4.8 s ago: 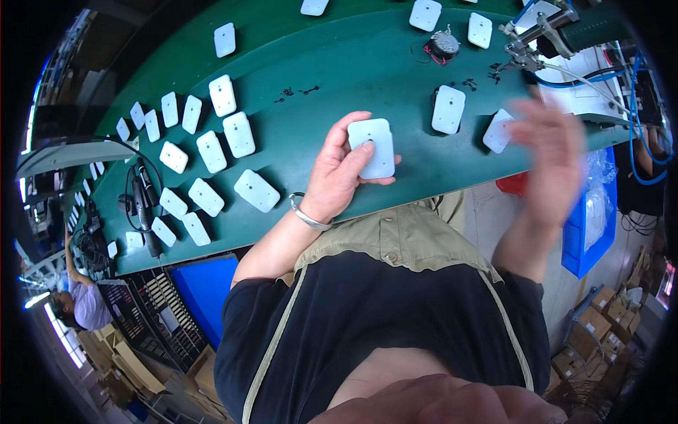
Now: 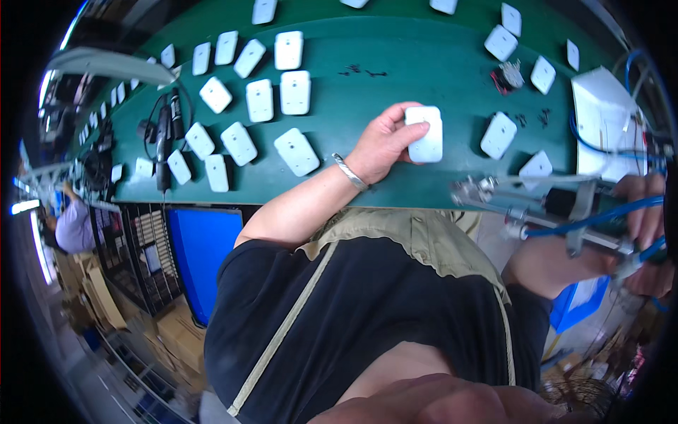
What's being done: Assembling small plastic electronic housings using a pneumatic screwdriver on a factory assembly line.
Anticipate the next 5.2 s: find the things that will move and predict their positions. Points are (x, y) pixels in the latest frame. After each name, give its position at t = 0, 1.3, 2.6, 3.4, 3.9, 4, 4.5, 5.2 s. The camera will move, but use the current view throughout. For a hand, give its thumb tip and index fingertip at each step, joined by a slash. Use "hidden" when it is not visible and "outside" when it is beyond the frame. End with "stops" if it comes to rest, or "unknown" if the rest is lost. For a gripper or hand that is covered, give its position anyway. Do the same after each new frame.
pneumatic screwdriver with blue hoses: (593, 220) (603, 181) (598, 173) (579, 177) (574, 195) (580, 196) (587, 194) (580, 195)
white plastic housing: (264, 10) (275, 13) (453, 176) (448, 172) (432, 160) (433, 159) (451, 160) (439, 154)
left hand: (430, 126)/(433, 112) (275, 8)/outside (461, 172)/(464, 157) (461, 170)/(461, 152) (440, 155)/(444, 139) (440, 153)/(444, 136) (450, 157)/(454, 139) (436, 153)/(438, 134)

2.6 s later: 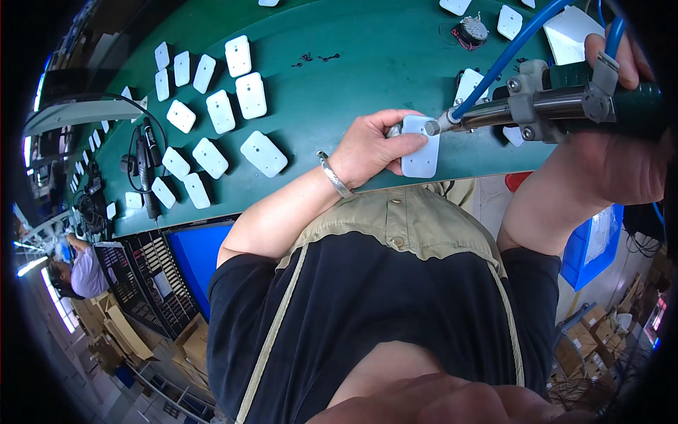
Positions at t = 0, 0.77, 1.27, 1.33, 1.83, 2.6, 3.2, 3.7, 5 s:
pneumatic screwdriver with blue hoses: (577, 104) (551, 113) (550, 139) (558, 139) (566, 133) (558, 136) (552, 138) (591, 170) (586, 123)
white plastic housing: (420, 146) (413, 143) (395, 134) (396, 132) (414, 130) (402, 127) (424, 131) (392, 114) (172, 38)
left hand: (428, 140)/(431, 124) (427, 138)/(425, 118) (403, 127)/(405, 110) (402, 125)/(405, 106) (411, 126)/(415, 107) (398, 125)/(399, 106) (420, 127)/(426, 113) (393, 108)/(397, 90) (230, 29)/outside

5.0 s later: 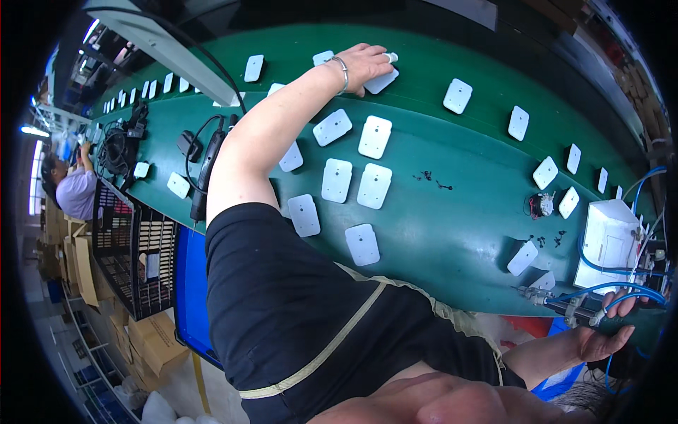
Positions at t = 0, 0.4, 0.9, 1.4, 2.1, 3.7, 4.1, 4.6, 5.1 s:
pneumatic screwdriver with blue hoses: (588, 310) (586, 310) (585, 313) (598, 313) (624, 259) stops
white plastic housing: (381, 78) (379, 73) (378, 72) (388, 62) (502, 283) (491, 280) (487, 280) stops
left hand: (365, 86)/(397, 69) (374, 90)/(395, 67) (370, 88)/(392, 68) (383, 83)/(396, 61) (483, 303)/(511, 282) (491, 291)/(504, 253) (488, 287)/(500, 254) (487, 281)/(497, 254) (487, 280)/(499, 253)
right hand: (634, 329)/(647, 299) (630, 334)/(644, 301) (622, 348)/(644, 307) (632, 334)/(644, 298) (552, 310)/(556, 274) (487, 290)/(507, 254) (484, 294)/(505, 256) stops

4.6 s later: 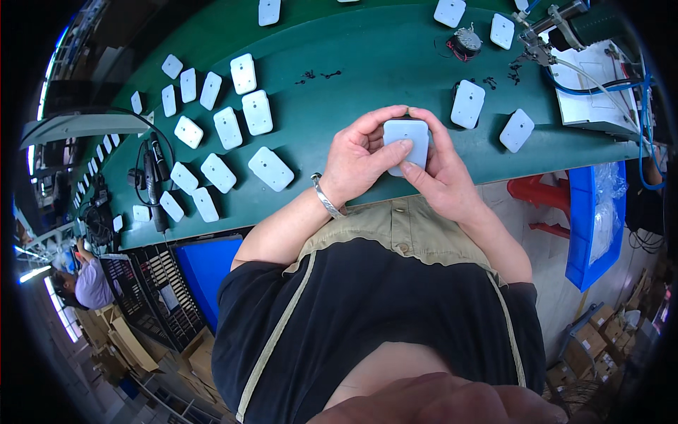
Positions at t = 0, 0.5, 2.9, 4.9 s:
white plastic housing: (406, 146) (411, 144) (422, 149) (418, 144)
left hand: (413, 146)/(411, 110) (414, 145)/(415, 109) (426, 145)/(423, 131) (413, 140)/(416, 128)

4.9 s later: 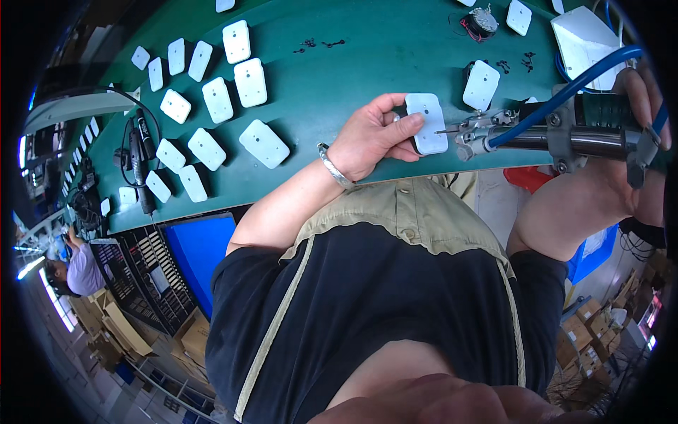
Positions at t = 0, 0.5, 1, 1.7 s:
pneumatic screwdriver with blue hoses: hidden hidden (606, 204) (604, 140)
white plastic housing: (427, 123) (434, 125) (405, 126) (191, 24)
left hand: (422, 119)/(425, 105) (431, 119)/(435, 109) (411, 116)/(416, 100) (195, 14)/(186, 13)

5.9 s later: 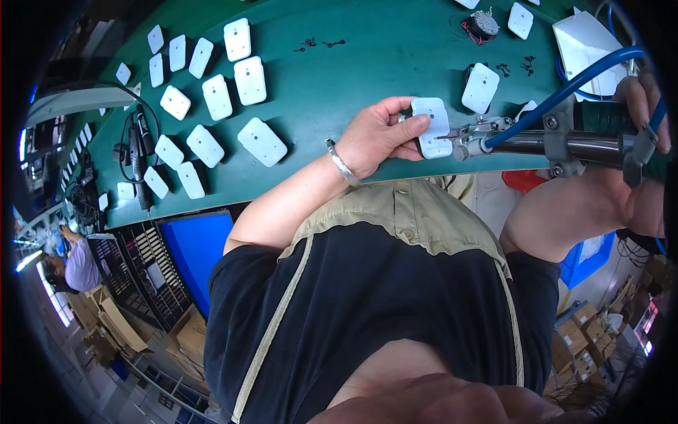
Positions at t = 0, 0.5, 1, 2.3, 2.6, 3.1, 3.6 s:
pneumatic screwdriver with blue hoses: hidden hidden hidden (605, 135) (598, 106) (594, 111) (586, 103)
white plastic housing: (432, 127) (436, 124) (387, 110) (184, 16) stops
white plastic housing: hidden hidden (223, 2) outside outside (412, 134) (425, 140)
left hand: (429, 120)/(434, 111) (434, 115)/(440, 107) (397, 101)/(397, 84) outside outside (422, 129)/(422, 108) (436, 132)/(438, 115)

